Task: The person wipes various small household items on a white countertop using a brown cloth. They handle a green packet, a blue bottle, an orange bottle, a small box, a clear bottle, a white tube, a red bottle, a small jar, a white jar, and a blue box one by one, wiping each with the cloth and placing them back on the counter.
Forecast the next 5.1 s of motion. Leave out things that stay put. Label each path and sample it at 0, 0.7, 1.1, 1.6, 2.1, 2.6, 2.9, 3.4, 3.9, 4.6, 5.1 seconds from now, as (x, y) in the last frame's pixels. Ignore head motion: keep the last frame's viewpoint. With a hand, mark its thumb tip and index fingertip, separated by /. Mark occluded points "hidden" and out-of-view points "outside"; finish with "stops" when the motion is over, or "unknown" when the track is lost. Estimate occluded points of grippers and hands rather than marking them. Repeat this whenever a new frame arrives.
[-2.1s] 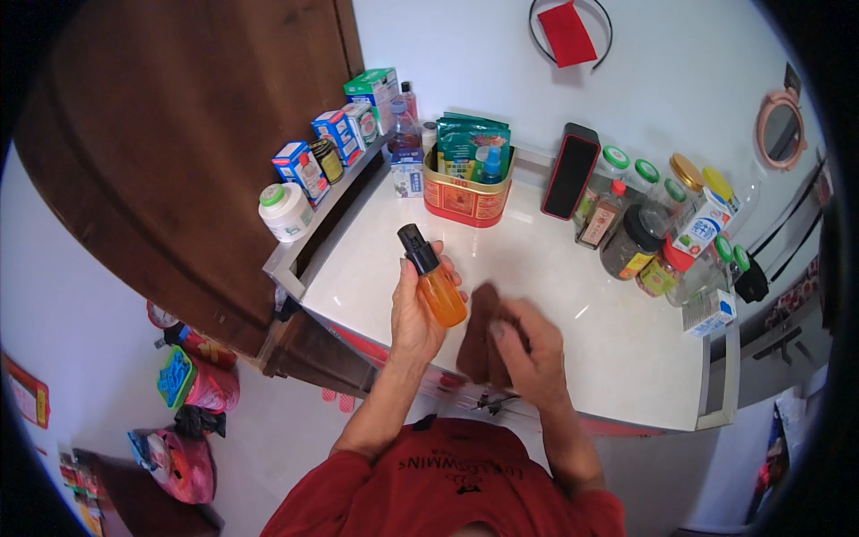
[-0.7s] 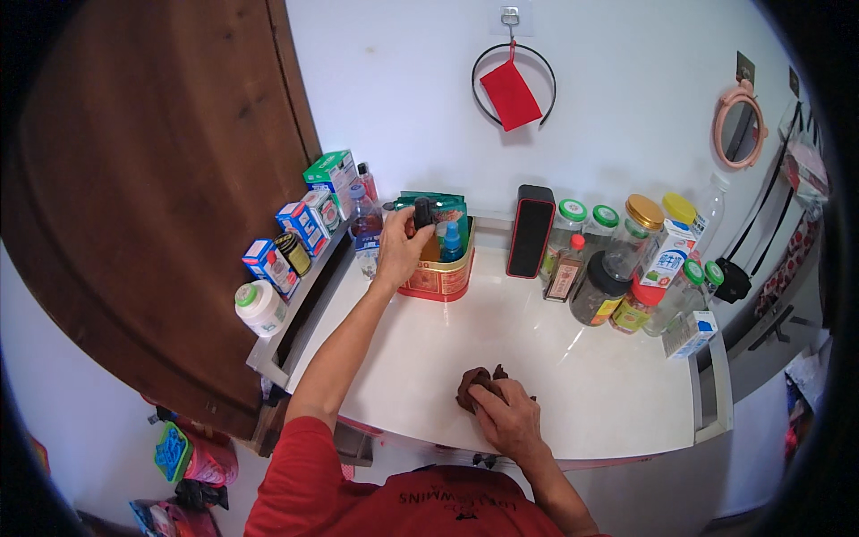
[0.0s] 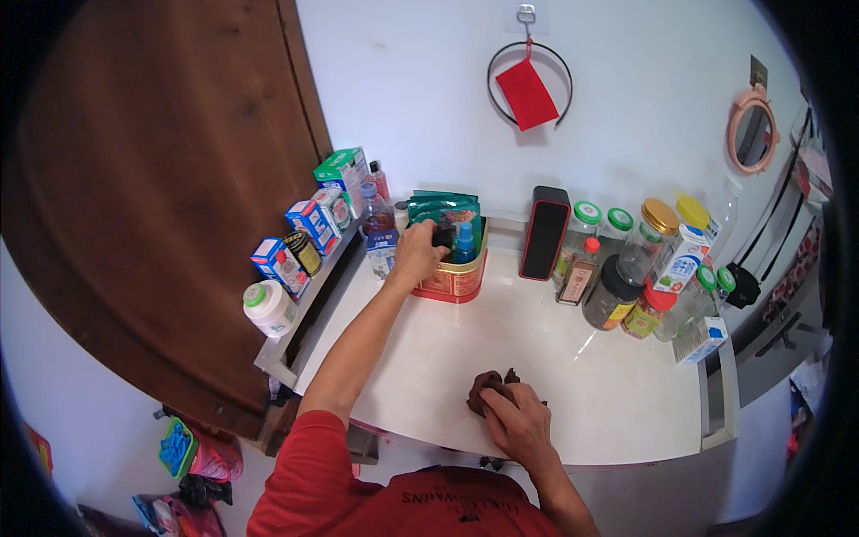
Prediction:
brown cloth: (490, 389) (491, 390) (490, 389) (492, 388) (493, 389) (449, 365) (484, 362) (494, 369) (467, 373) (457, 400) (485, 379)
dark blue and white box: (381, 254) (381, 254) (381, 254) (385, 250) (365, 264) (467, 354) (456, 374) (457, 375) (428, 377) (430, 377) (452, 401)
left hand: (445, 250)/(433, 231) (420, 243)/(405, 218) (390, 266)/(368, 233) (403, 267)/(374, 239) (399, 276)/(366, 258) (468, 375)/(450, 344) (468, 375)/(451, 343) (475, 380)/(446, 331) (403, 355)/(397, 319) (392, 361)/(393, 325) (465, 399)/(431, 338)
right hand: (491, 409)/(486, 394) (495, 409)/(489, 393) (494, 408)/(490, 392) (495, 405)/(490, 390) (500, 403)/(496, 388) (451, 384)/(441, 364) (477, 344)/(475, 325) (499, 338)/(496, 319) (456, 404)/(470, 367) (459, 432)/(443, 413) (456, 428)/(471, 352)

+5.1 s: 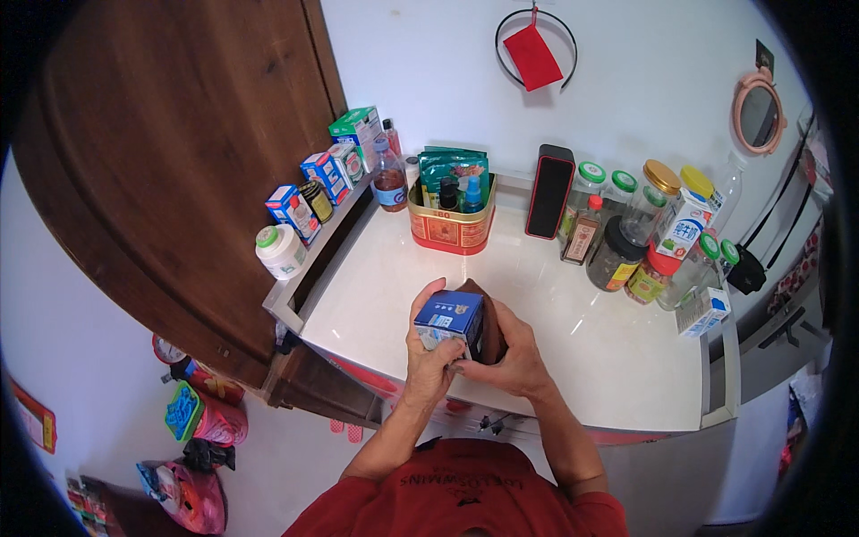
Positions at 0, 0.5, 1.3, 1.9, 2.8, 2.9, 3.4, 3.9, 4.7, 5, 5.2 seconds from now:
brown cloth: (486, 322) (467, 348) (473, 349) (469, 353) (479, 383) (477, 390) (476, 315) (478, 344) (488, 343) (502, 350) (491, 347)
dark blue and white box: (450, 325) (426, 325) (421, 335) (437, 379) (454, 325) (447, 331) (431, 300) (426, 302) (461, 306) (429, 266) (392, 181)
left hand: (465, 340)/(435, 282) (409, 318)/(399, 281) (387, 322)/(402, 285) (423, 398)/(450, 327) (442, 359)/(420, 294) (449, 362)/(426, 286) (437, 301)/(426, 275) (419, 291)/(411, 276) (472, 318)/(439, 283) (443, 272)/(403, 240) (406, 189)/(366, 161)
right hand: (455, 371)/(474, 295) (458, 380)/(467, 338) (470, 376)/(474, 342) (477, 365)/(462, 339) (484, 347)/(479, 329) (482, 352)/(472, 335) (463, 352)/(464, 317) (476, 359)/(482, 324) (494, 366)/(492, 337) (505, 367)/(504, 340) (502, 371)/(496, 346)

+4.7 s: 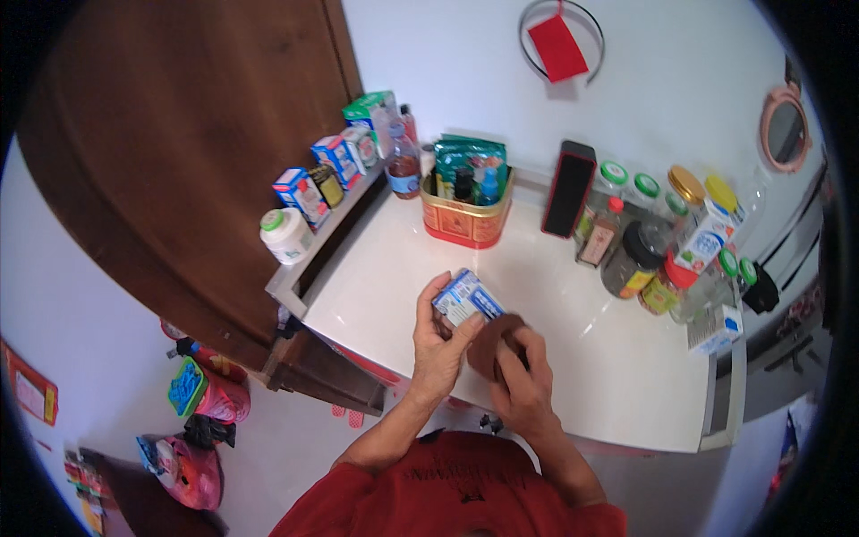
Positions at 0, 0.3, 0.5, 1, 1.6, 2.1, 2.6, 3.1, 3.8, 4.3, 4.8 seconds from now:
brown cloth: (493, 344) (507, 351) (496, 347) (497, 347) (504, 345) (504, 343) (501, 342) (504, 347) (494, 314) (448, 262) (500, 269)
dark blue and white box: (467, 303) (438, 258) (404, 169) (370, 79) stops
clear plastic bottle with blue cap and label: (403, 165) (403, 165) (403, 165) (403, 165) (403, 165) (408, 173) (402, 177) (429, 292) (467, 292) (474, 292) (480, 293)
left hand: (478, 316)/(447, 277) (452, 266)/(413, 229) (418, 176)/(378, 145) (377, 84)/(351, 62) (379, 88)/(354, 62) (411, 136)/(402, 126) (406, 164)/(389, 150) (430, 274)/(410, 250) (478, 284)/(465, 246) (499, 298)/(472, 259) (512, 313)/(466, 262)
right hand: (497, 367)/(497, 338) (509, 368)/(509, 340) (505, 372)/(501, 346) (498, 373)/(498, 349) (505, 374)/(507, 348) (507, 370)/(507, 343) (506, 368)/(504, 341) (510, 363)/(513, 338) (484, 330)/(494, 309) (458, 281)/(458, 255) (491, 258)/(482, 236)

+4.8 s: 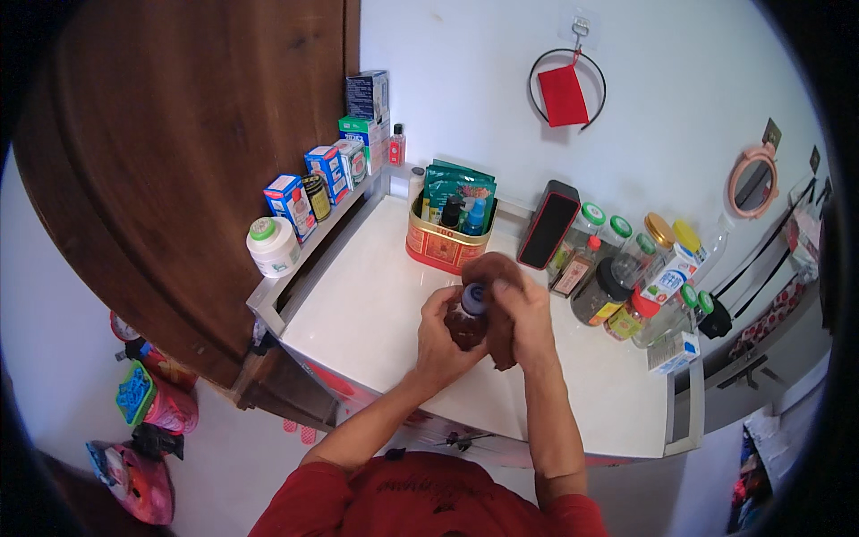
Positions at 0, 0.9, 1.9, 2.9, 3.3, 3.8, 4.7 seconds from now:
brown cloth: (498, 298) (495, 329) (474, 331) (514, 343) (498, 350) (480, 365) (513, 382)
clear plastic bottle with blue cap and label: (468, 318) (471, 321) (438, 316) (464, 372) (472, 389) (440, 348) (435, 348)
left hand: (498, 337)/(455, 288) (490, 349)/(453, 295) (460, 343)/(430, 290) (481, 401)/(450, 320) (488, 418)/(424, 309) (448, 390)/(410, 302) (465, 366)/(422, 310)
right hand: (491, 287)/(482, 265) (490, 286)/(471, 285) (455, 368)/(473, 328) (495, 368)/(502, 320) (476, 388)/(483, 316) (458, 400)/(468, 343) (488, 404)/(503, 367)

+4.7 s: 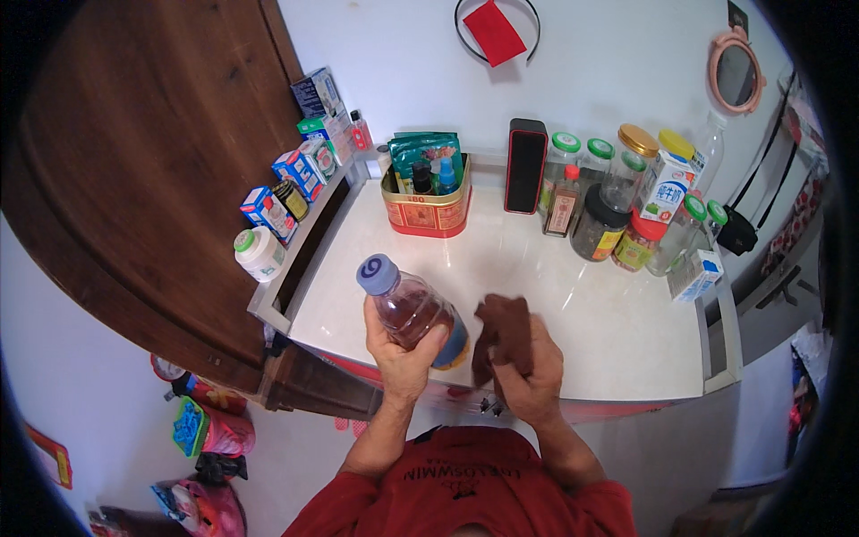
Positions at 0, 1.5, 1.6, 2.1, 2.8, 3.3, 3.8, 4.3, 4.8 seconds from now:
brown cloth: (502, 336) (500, 315) (496, 300) (494, 312) (480, 340) (479, 339) (478, 339) (479, 336) (485, 330)
clear plastic bottle with blue cap and label: (416, 314) (456, 323) (465, 321) (447, 324) (372, 151) (388, 155) (394, 158) (390, 157) (412, 167)
left hand: (448, 327)/(394, 279) (473, 325)/(449, 281) (474, 324)/(461, 283) (442, 320)/(436, 284) (370, 128)/(353, 116) (388, 130)/(374, 120) (391, 128)/(386, 126) (386, 124)/(383, 125) (409, 129)/(408, 121)
right hand: (480, 362)/(488, 321) (487, 327)/(486, 290) (472, 326)/(473, 284) (493, 332)/(481, 296) (486, 337)/(491, 319) (482, 340)/(491, 318) (482, 342)/(490, 320) (484, 337)/(492, 318) (487, 333)/(501, 321)

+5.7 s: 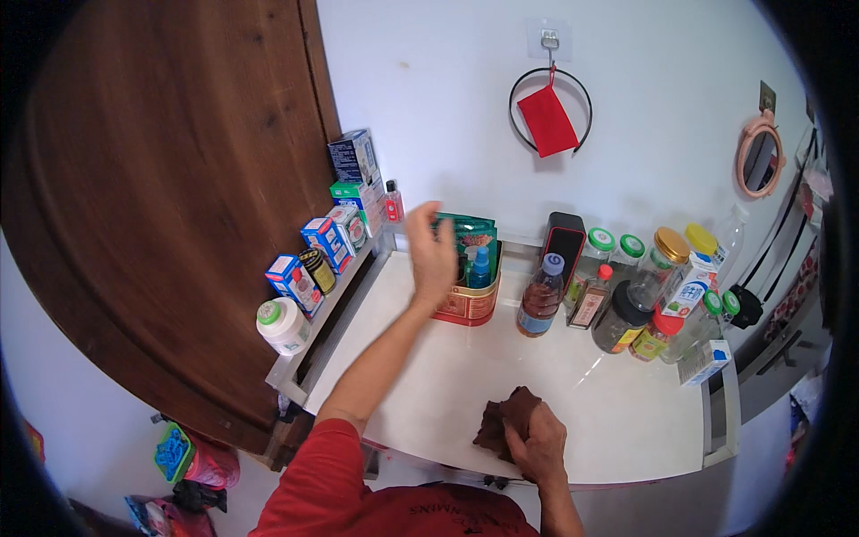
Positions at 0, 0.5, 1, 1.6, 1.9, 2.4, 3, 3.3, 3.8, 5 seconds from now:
brown cloth: (505, 422) (507, 421) (508, 421) (525, 381) (502, 397) (475, 368) (465, 360) (453, 377) (466, 408) (464, 439)
small white bottle with dark cap: (415, 237) (417, 234) (389, 236) (492, 381) (485, 386) (460, 369) (439, 380) (429, 385) (437, 396) (403, 399)
left hand: (447, 223)/(436, 208) (424, 238)/(419, 225) (400, 237)/(384, 220) (497, 384)/(492, 357) (492, 394)/(486, 365) (466, 376)/(467, 351) (415, 362)/(442, 344) (419, 379)/(435, 367) (444, 393)/(440, 357) (356, 371)/(385, 352)
right hand: (507, 426)/(518, 406) (510, 424)/(520, 404) (516, 420)/(521, 404) (516, 397)/(516, 381) (501, 370)/(494, 357) (464, 398)/(474, 364) (457, 392)/(469, 361) (453, 407)/(455, 381) (452, 424)/(460, 401) (466, 432)/(458, 417)

